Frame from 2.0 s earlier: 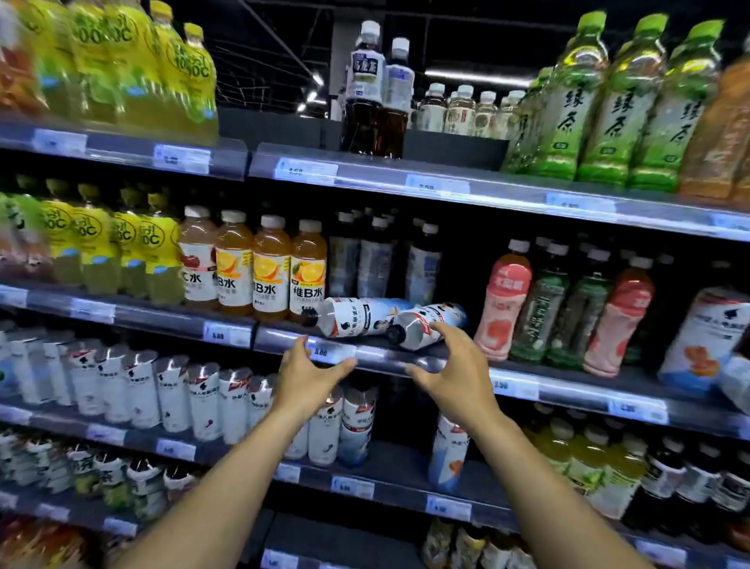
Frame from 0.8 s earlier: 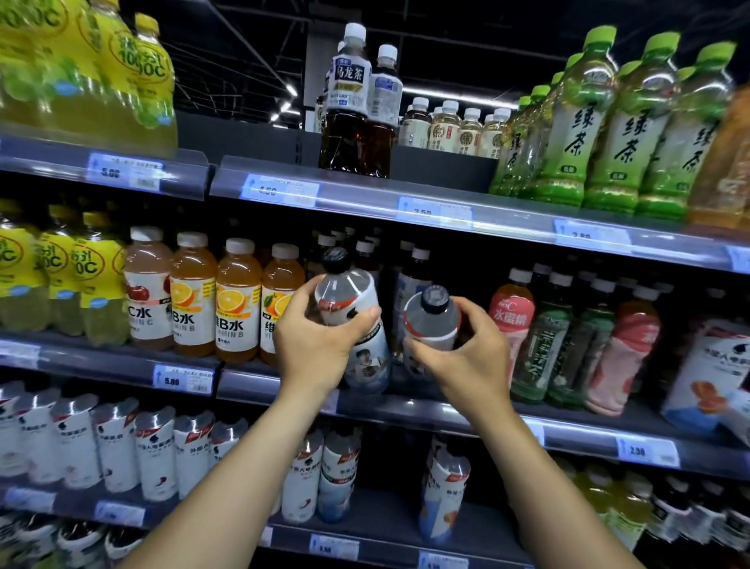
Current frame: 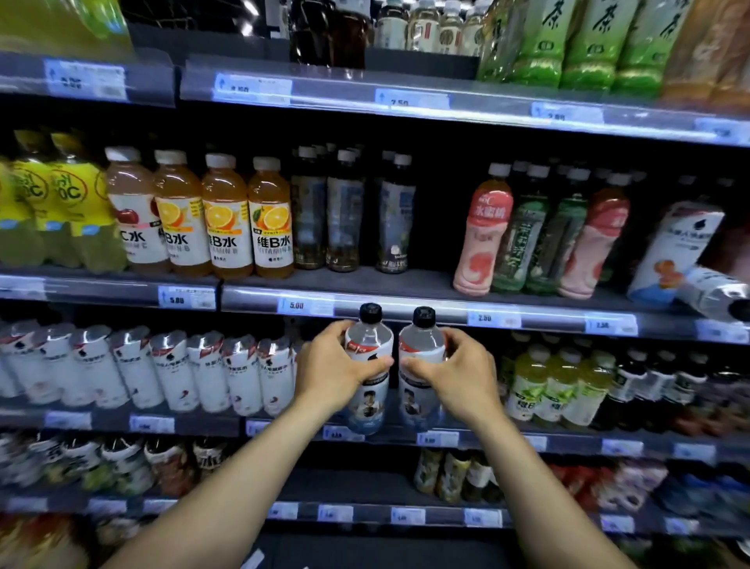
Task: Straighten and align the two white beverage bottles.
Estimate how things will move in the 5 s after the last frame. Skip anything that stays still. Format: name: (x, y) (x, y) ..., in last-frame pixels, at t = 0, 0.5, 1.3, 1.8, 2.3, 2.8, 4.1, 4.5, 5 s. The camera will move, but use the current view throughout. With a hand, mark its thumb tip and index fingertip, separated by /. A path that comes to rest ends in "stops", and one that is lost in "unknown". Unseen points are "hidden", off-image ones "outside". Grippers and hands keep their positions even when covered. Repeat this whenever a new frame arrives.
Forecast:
white bottle with black cap and portrait label: (368, 371) (381, 380) (374, 376) (375, 378) (375, 373) (376, 372) (373, 378) stops
white bottle with black cap and portrait label: (421, 370) (421, 385) (407, 381) stops
left hand: (395, 359)/(364, 327) (398, 375)/(369, 341) (393, 371)/(360, 350) (389, 379)/(360, 353) (387, 369)/(356, 348) (384, 369)/(359, 352) (655, 369)/(632, 341) (673, 321)/(651, 294) (675, 293)/(654, 269)
right hand: (402, 359)/(421, 343) (409, 381)/(423, 366) (392, 381)/(414, 361) (394, 375)/(427, 356) (392, 379)/(423, 363) (399, 380)/(419, 363) (693, 390)/(714, 368) (719, 335)/outside (703, 314)/(738, 274)

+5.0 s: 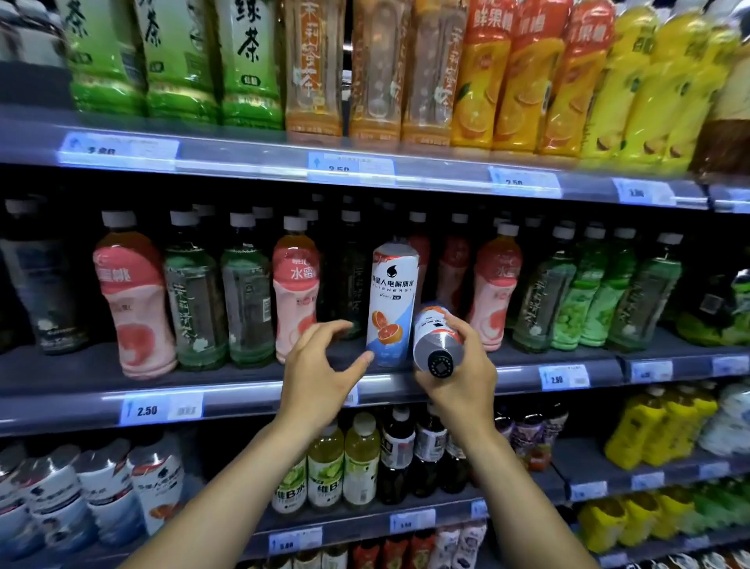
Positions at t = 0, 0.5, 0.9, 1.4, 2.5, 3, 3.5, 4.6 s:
white bottle with grapefruit label: (391, 299) (394, 291) (395, 299) (347, 365) (191, 491) (207, 487) (210, 486) (208, 474)
white bottle with grapefruit label: (436, 340) (462, 308) (464, 303) (440, 360) (238, 490) (245, 482) (249, 474) (250, 467)
left hand: (369, 354)/(352, 325) (429, 291)/(381, 289) (433, 299)/(392, 270) (406, 370)/(355, 330) (195, 510)/(178, 475) (210, 495)/(186, 466) (211, 494)/(173, 457) (185, 488)/(167, 445)
right hand: (419, 371)/(445, 322) (445, 313)/(478, 281) (445, 307)/(480, 278) (435, 353)/(448, 304) (211, 510)/(247, 467) (215, 493)/(248, 460) (217, 484)/(259, 447) (223, 480)/(266, 433)

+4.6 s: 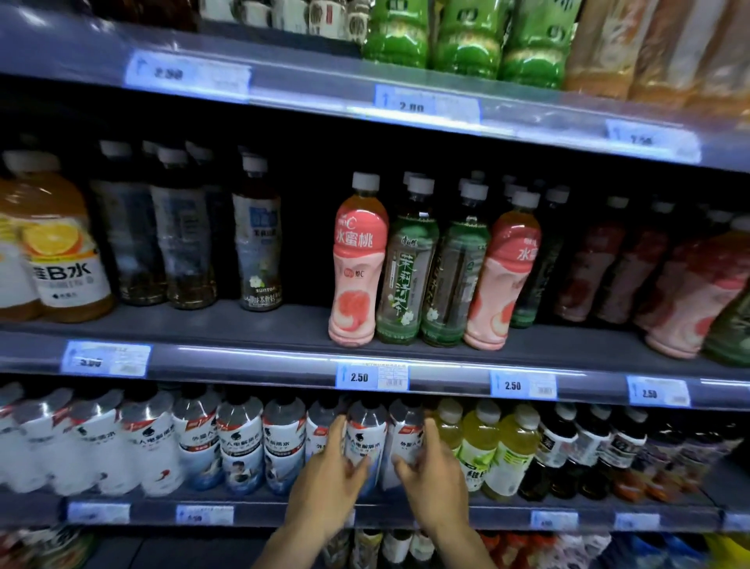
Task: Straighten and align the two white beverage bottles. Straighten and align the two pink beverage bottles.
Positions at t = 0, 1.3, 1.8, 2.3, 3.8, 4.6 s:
pink peach drink bottle: (357, 263) (357, 263) (358, 264) (354, 261) (606, 282) (617, 283)
pink peach drink bottle: (503, 272) (503, 272) (503, 274) (517, 274) (675, 285) (663, 290)
left hand: (369, 456)/(343, 411) (380, 348)/(356, 316) (376, 299)/(326, 251) (373, 292)/(353, 271) (636, 307)/(603, 300) (625, 332)/(607, 307)
right hand: (393, 452)/(428, 412) (493, 375)/(522, 348) (476, 297)/(526, 270) (494, 299)/(515, 288) (653, 308)/(670, 302) (639, 341)/(663, 334)

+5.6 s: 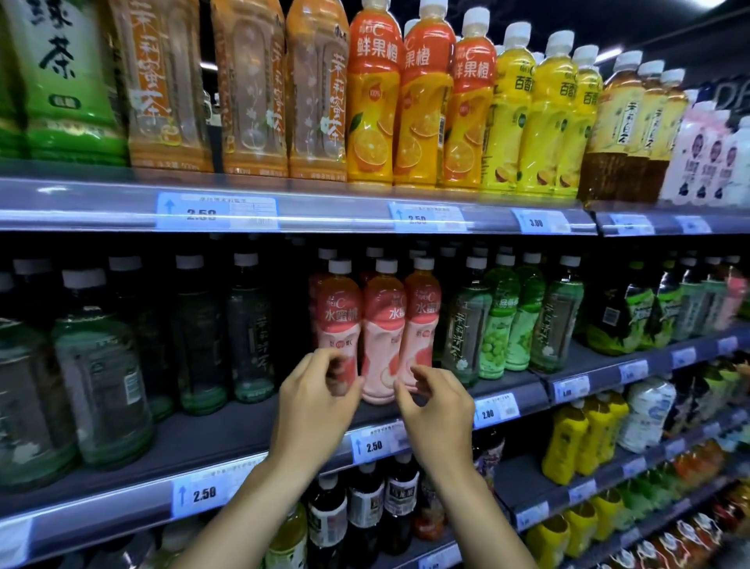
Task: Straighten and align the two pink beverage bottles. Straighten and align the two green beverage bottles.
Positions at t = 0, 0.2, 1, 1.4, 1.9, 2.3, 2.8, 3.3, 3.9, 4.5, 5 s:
green tea bottle with white cap: (466, 324) (466, 324) (468, 320) (454, 319) (479, 326) (471, 349) (176, 550) (167, 434) (183, 352) stops
green tea bottle with white cap: (557, 317) (557, 317) (567, 313) (565, 311) (583, 314) (575, 338) (353, 501) (283, 408) (248, 344) stops
left hand: (361, 381)/(348, 363) (414, 385)/(404, 364) (503, 350)/(446, 322) (486, 345)/(431, 326) (504, 355)/(475, 326) (501, 397)/(463, 358) outside/(141, 558) (207, 479)/(108, 428) (220, 377)/(150, 353) (218, 403)/(133, 366) (208, 409)/(155, 421)
right hand: (397, 387)/(410, 368) (447, 387)/(452, 387) (545, 336)/(575, 307) (543, 335)/(555, 321) (555, 344)/(570, 331) (540, 374)/(559, 359) (311, 559)/(358, 521) (245, 454)/(292, 409) (222, 386)/(253, 355) (224, 400)/(250, 359) (231, 403)/(268, 348)

